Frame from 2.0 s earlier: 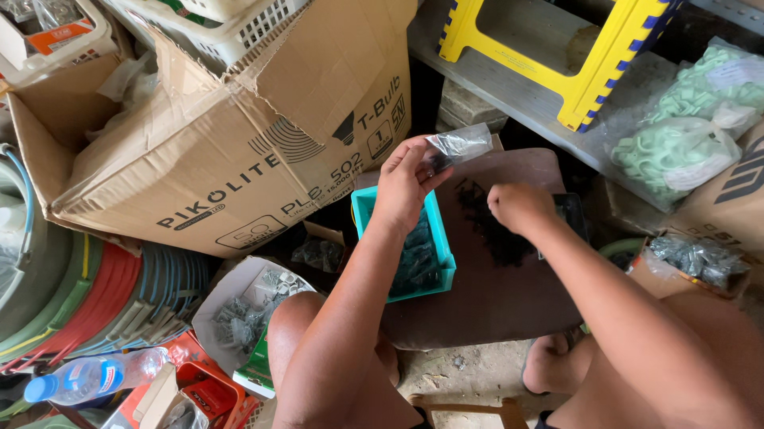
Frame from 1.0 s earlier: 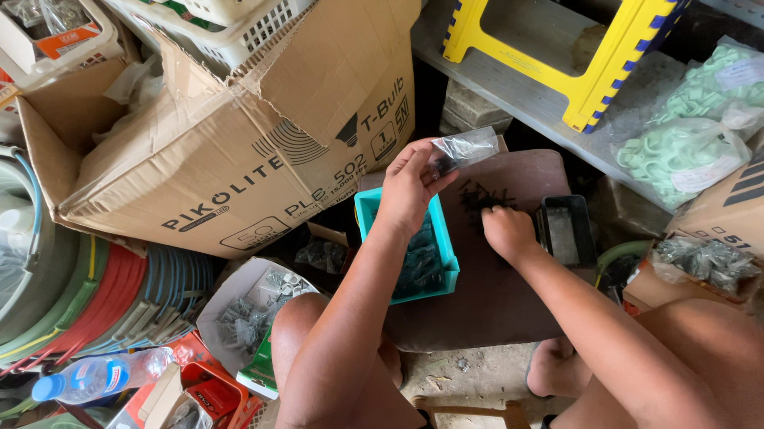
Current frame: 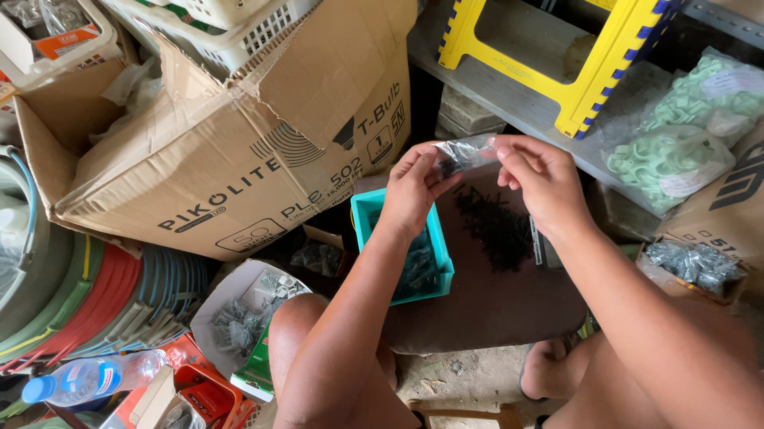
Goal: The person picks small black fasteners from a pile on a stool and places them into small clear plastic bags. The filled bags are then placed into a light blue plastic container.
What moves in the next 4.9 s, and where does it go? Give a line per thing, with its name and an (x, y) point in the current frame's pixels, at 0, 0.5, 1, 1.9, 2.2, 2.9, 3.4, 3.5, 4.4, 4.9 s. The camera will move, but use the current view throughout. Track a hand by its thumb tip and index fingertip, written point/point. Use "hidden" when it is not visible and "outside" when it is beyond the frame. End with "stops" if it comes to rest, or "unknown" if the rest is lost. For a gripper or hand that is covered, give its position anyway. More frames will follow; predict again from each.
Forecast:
right hand: (499, 151)/(495, 141) (483, 165)/(479, 149) (466, 176)/(460, 146) (496, 220)/(488, 222) (488, 225)/(484, 220) (523, 134)/(529, 124) (490, 155)/(484, 142) (485, 160)/(479, 144) (490, 176)/(490, 170) (468, 224)/(467, 224)

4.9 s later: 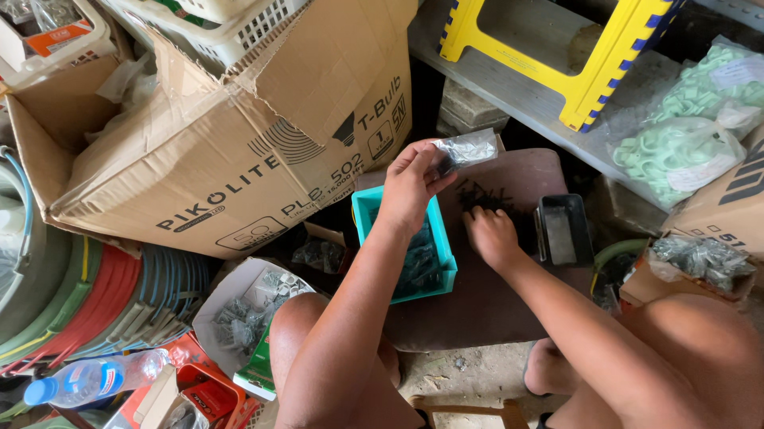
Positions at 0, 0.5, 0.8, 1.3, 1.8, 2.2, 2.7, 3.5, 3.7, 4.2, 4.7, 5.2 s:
small black fastener: hidden hidden hidden hidden hidden hidden hidden hidden (511, 165) (513, 139) hidden hidden
right hand: (471, 220)/(470, 221) (482, 209)/(483, 214) (490, 164)/(492, 156) (507, 143)/(497, 137) (474, 167)/(469, 148) (495, 158)/(488, 146) (492, 171)/(493, 166) (494, 209)/(495, 205) (503, 170)/(506, 160) (528, 140)/(535, 129) (509, 142)/(503, 136) (476, 168)/(475, 147)

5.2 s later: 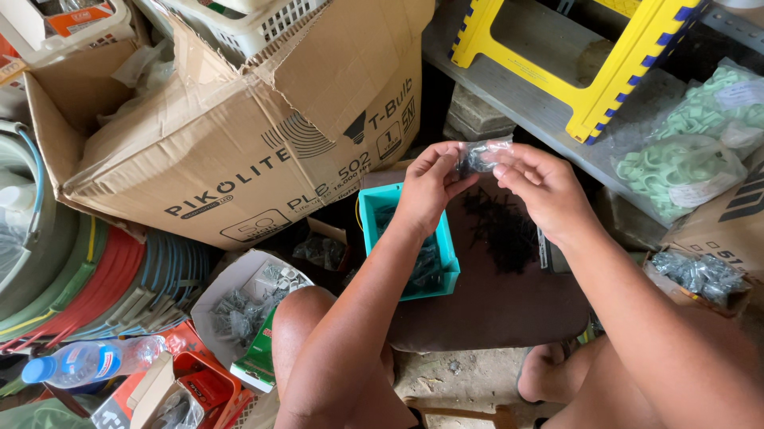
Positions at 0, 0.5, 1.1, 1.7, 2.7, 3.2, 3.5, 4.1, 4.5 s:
right hand: (487, 170)/(487, 149) (498, 169)/(494, 147) (506, 166)/(501, 155) (479, 229)/(480, 230) (523, 149)/(522, 139) (497, 166)/(494, 146) (487, 169)/(480, 149) (512, 161)/(505, 151) (515, 157)/(512, 146)

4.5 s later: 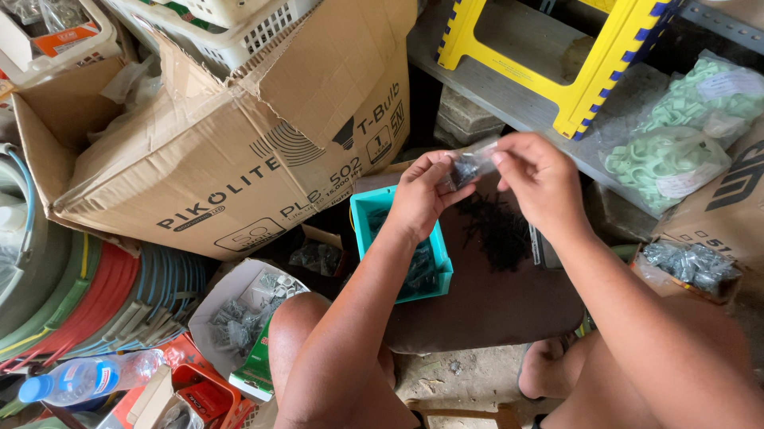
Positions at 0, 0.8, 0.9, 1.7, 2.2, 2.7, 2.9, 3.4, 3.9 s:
small clear plastic bag: (472, 166) (490, 160) (485, 163) (468, 181) (452, 181) (381, 217) hidden hidden hidden
left hand: (446, 159)/(454, 157) (479, 175)/(471, 162) (475, 170)/(471, 163) (451, 170)/(452, 165) (441, 175)/(434, 176) (363, 147)/(362, 138) (362, 145)/(363, 139) (371, 147)/(375, 143) (433, 174)/(432, 171)
right hand: (498, 156)/(495, 146) (485, 165)/(487, 159) (489, 160)/(488, 162) (484, 195)/(472, 168) (460, 182)/(454, 164) (385, 218)/(384, 209) (380, 222)/(383, 211) (379, 215)/(384, 210) (517, 213)/(521, 215)

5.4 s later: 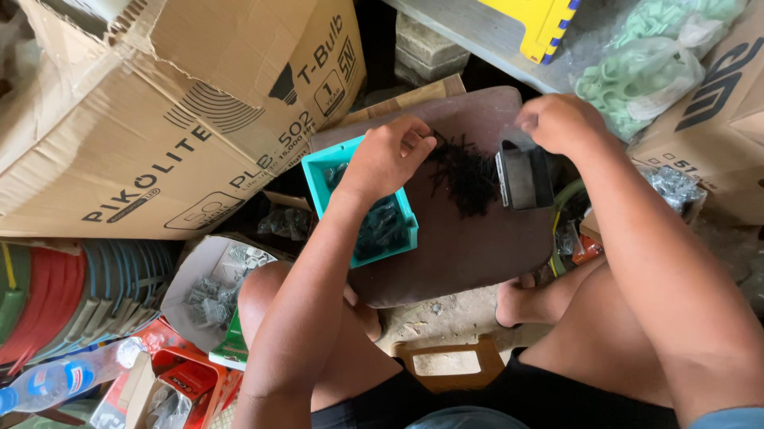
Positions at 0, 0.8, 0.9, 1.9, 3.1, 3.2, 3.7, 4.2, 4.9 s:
small clear plastic bag: (516, 133) (426, 131) (425, 129) (429, 130) (438, 125) (440, 119) (436, 108) (426, 98) (421, 96)
left hand: (433, 145)/(428, 134) (430, 116)/(429, 118) (424, 111)/(427, 117) (428, 115)/(431, 121) (441, 142)/(442, 119) (436, 141)/(444, 121) (421, 119)/(435, 100) (412, 107)/(423, 89) (400, 96)/(416, 87)
right hand: (526, 128)/(523, 125) (440, 161)/(444, 152) (447, 156)/(448, 154) (443, 123)/(444, 105) (466, 109)/(463, 102) (469, 109)/(466, 100) (471, 91)/(469, 82) (450, 177)/(452, 179) (451, 153)/(449, 143)

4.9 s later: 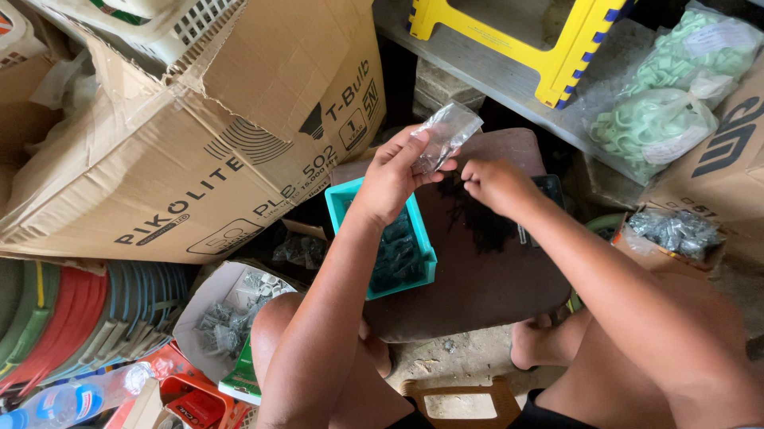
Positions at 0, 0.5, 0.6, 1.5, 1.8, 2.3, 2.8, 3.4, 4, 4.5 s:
small clear plastic bag: (446, 135) (463, 145) (468, 148) (463, 155) (467, 158) (446, 136) (444, 137) (438, 132) (454, 146) (449, 155)
left hand: (427, 135)/(442, 126) (442, 139)/(459, 139) (446, 143)/(463, 142) (449, 147)/(464, 147) (453, 152)/(468, 152) (423, 132)/(437, 130) (411, 125)/(432, 128) (406, 123)/(421, 123) (432, 135)/(444, 141) (433, 138)/(445, 145)
right hand: (469, 187)/(467, 178) (520, 117)/(527, 102) (509, 128)/(513, 115) (477, 168)/(478, 155) (471, 165)/(474, 163) (474, 148)/(473, 146) (452, 220)/(447, 218) (453, 150)/(457, 142) (485, 135)/(477, 129) (459, 165)/(450, 148)

